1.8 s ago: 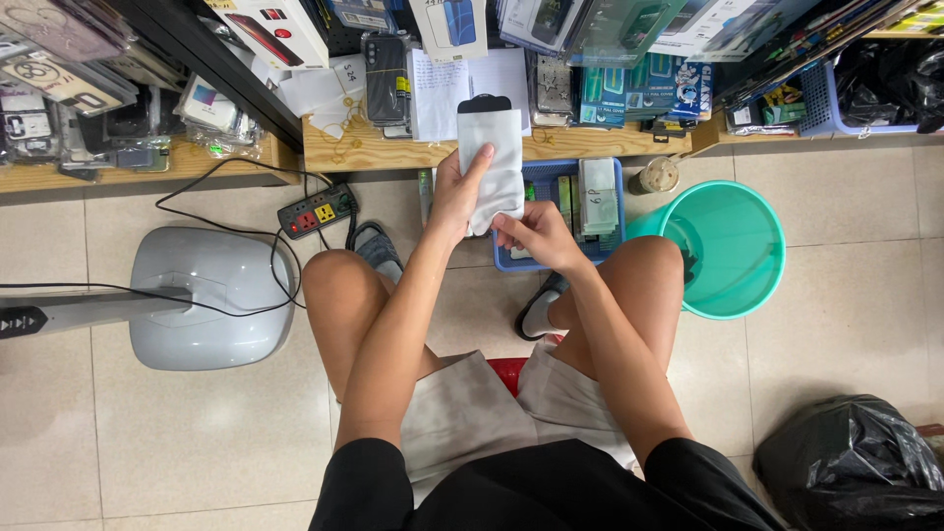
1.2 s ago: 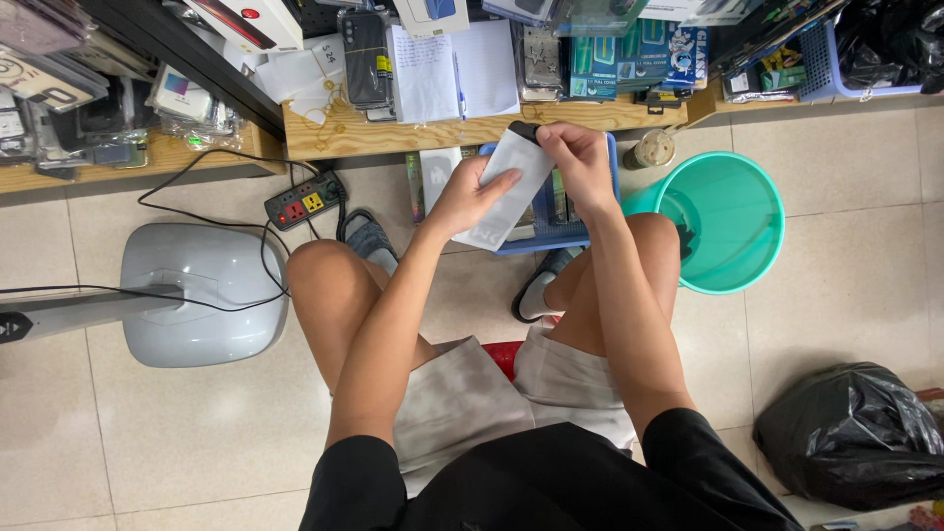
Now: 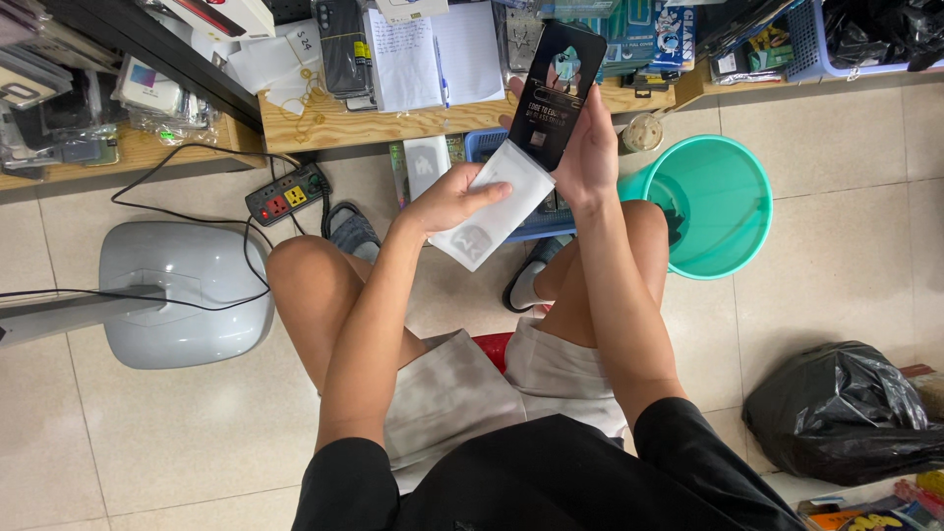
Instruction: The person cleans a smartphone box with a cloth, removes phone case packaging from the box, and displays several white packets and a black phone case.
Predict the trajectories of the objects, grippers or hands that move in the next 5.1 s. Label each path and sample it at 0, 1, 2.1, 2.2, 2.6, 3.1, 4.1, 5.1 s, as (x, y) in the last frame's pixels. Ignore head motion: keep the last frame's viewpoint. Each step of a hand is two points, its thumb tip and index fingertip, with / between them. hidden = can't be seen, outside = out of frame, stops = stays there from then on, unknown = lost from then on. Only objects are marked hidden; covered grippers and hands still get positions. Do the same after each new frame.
white paper sleeve: (493, 205) (448, 107) (443, 102) (442, 102) (443, 100) (441, 96) (448, 107) (447, 107)
black screen protector with gorilla print: (556, 96) (499, 132) (482, 138) (482, 137) (483, 136) (484, 137) (467, 115) (463, 115)
left hand: (509, 187)/(512, 190) (435, 103)/(444, 100) (445, 101)/(453, 99) (444, 101)/(452, 107) (447, 102)/(454, 103) (447, 102)/(447, 112) (437, 101)/(448, 110) (436, 100)/(447, 84)
right hand: (592, 89)/(567, 76) (530, 124)/(475, 118) (513, 134)/(456, 143) (513, 134)/(456, 143) (514, 133)/(459, 142) (515, 133)/(460, 142) (508, 132)/(500, 113) (498, 141)/(501, 117)

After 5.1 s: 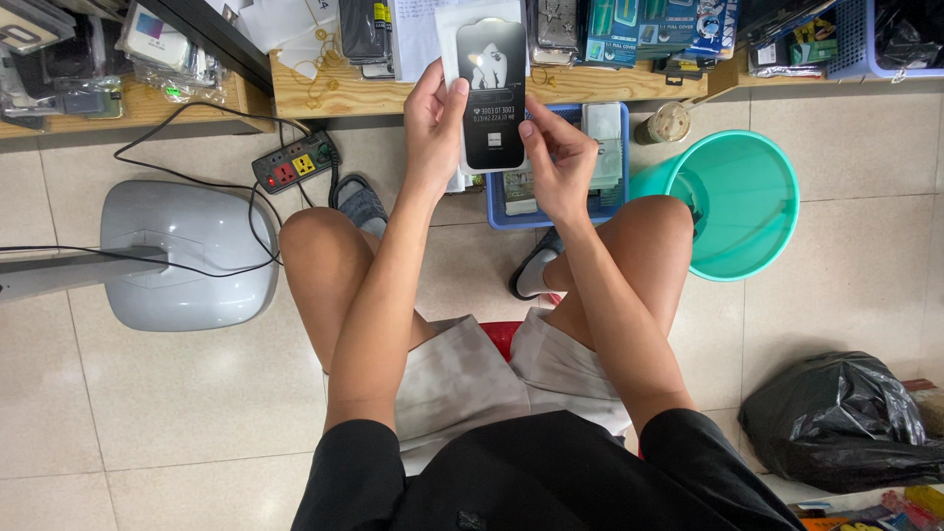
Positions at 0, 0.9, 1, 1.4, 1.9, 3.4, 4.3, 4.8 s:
white paper sleeve: (475, 86) (494, 96) (493, 96) (492, 96) (492, 98) (494, 139) (498, 135) (484, 153)
black screen protector with gorilla print: (491, 94) (517, 117) (517, 117) (515, 116) (516, 117) (573, 122) (589, 112) (560, 126)
left hand: (464, 77)/(477, 60) (491, 96)/(504, 86) (493, 95)/(504, 82) (492, 95)/(505, 78) (490, 94)/(503, 77) (513, 123)/(500, 138) (513, 160)/(501, 134) (500, 109)/(495, 124)
right hand: (525, 125)/(530, 100) (547, 112)/(548, 138) (547, 112)/(546, 137) (546, 112)/(547, 136) (544, 111)/(546, 135) (558, 130)/(536, 124) (579, 118)/(557, 84) (553, 136)/(524, 110)

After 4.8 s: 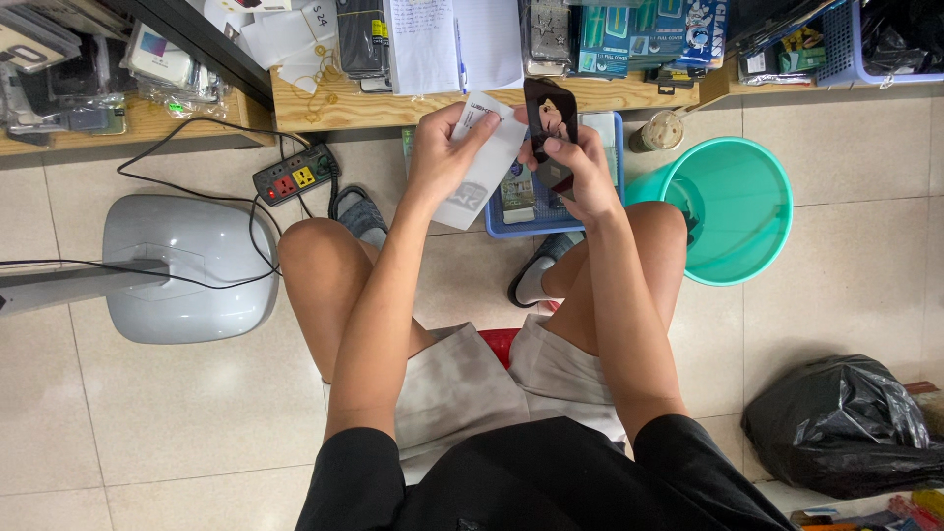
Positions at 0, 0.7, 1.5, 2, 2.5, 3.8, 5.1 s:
white paper sleeve: (479, 159) (496, 190) (504, 196) (499, 192) (506, 155) (474, 121) (514, 184)
black screen protector with gorilla print: (553, 133) (600, 107) (562, 112) hidden hidden hidden hidden
left hand: (494, 117)/(490, 132) (524, 161)/(524, 160) (530, 161)/(508, 176) (523, 148)/(527, 150) (515, 138)/(508, 107) (445, 92)/(454, 96) (518, 139)/(517, 124)
right hand: (547, 142)/(518, 118) (651, 101)/(580, 73) (613, 104)/(574, 65) (569, 112)/(516, 129) (537, 125)/(544, 113) (485, 152)/(494, 134) (429, 170)/(460, 155)

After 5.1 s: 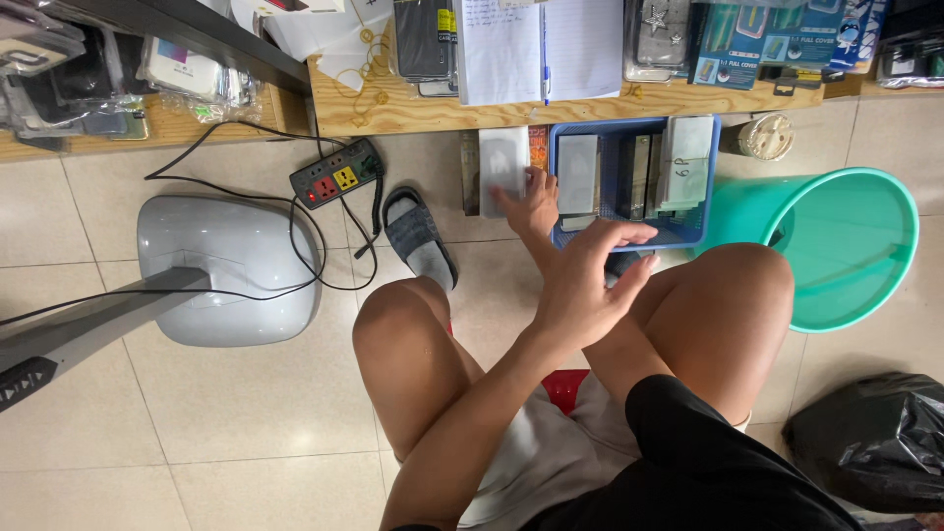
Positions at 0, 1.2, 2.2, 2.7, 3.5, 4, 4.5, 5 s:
white paper sleeve: (503, 167) (560, 132) (670, 305) (662, 305) (699, 357) (620, 247) (659, 250) (646, 235)
black screen protector with gorilla print: hidden hidden hidden hidden (746, 266) (807, 235) (670, 244) (660, 230)
left hand: (656, 257)/(652, 231) (617, 146)/(514, 85) (685, 280)/(617, 197) (631, 271)/(633, 211) (690, 326)/(675, 225) (602, 201)/(577, 164) (636, 213)/(642, 204) (622, 206)/(629, 198)
right hand: (492, 189)/(527, 171) (551, 204)/(564, 197) (724, 260)/(702, 248) (683, 242)/(659, 239) (714, 296)/(712, 274) (891, 251)/(804, 176) (724, 240)/(646, 242) (722, 245)/(637, 243)

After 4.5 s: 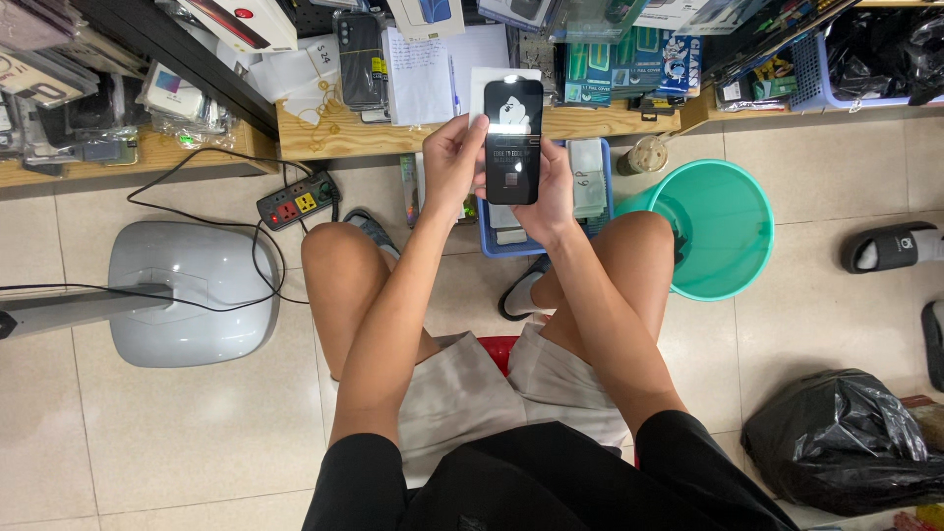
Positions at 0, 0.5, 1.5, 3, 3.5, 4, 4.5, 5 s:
black screen protector with gorilla print: (512, 142) (507, 136) (505, 141) (523, 119) (495, 123) stops
left hand: (487, 125)/(494, 122) (479, 124)/(486, 121) (475, 122)/(485, 124) (470, 117)/(468, 136) stops
right hand: (546, 133)/(496, 143) (542, 131)/(490, 145) (539, 131)/(484, 145) (537, 140)/(532, 114) (525, 137)/(522, 109) (523, 143)/(523, 117) stops

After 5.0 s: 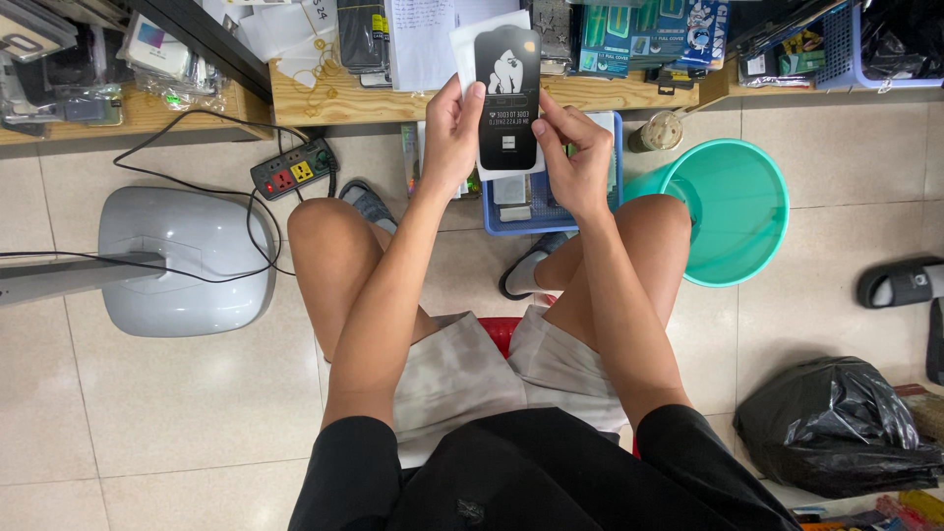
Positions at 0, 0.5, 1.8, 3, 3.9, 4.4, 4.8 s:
white paper sleeve: (478, 91) (476, 91) (502, 125) (503, 121) (501, 124) (498, 122) (508, 120)
black screen protector with gorilla print: (507, 97) (508, 97) (610, 105) (557, 120) (554, 121) (555, 129) (558, 118)
left hand: (480, 84)/(484, 107) (479, 85)/(494, 91) (512, 109)/(503, 119) (503, 121)/(503, 121) (507, 124)/(501, 119) (505, 123)/(497, 119) (507, 130)/(494, 129)
right hand: (538, 123)/(540, 92) (537, 121)/(541, 93) (598, 109)/(585, 69) (534, 135)/(535, 133) (536, 137)/(554, 158) (526, 147)/(544, 163) (536, 135)/(557, 160)

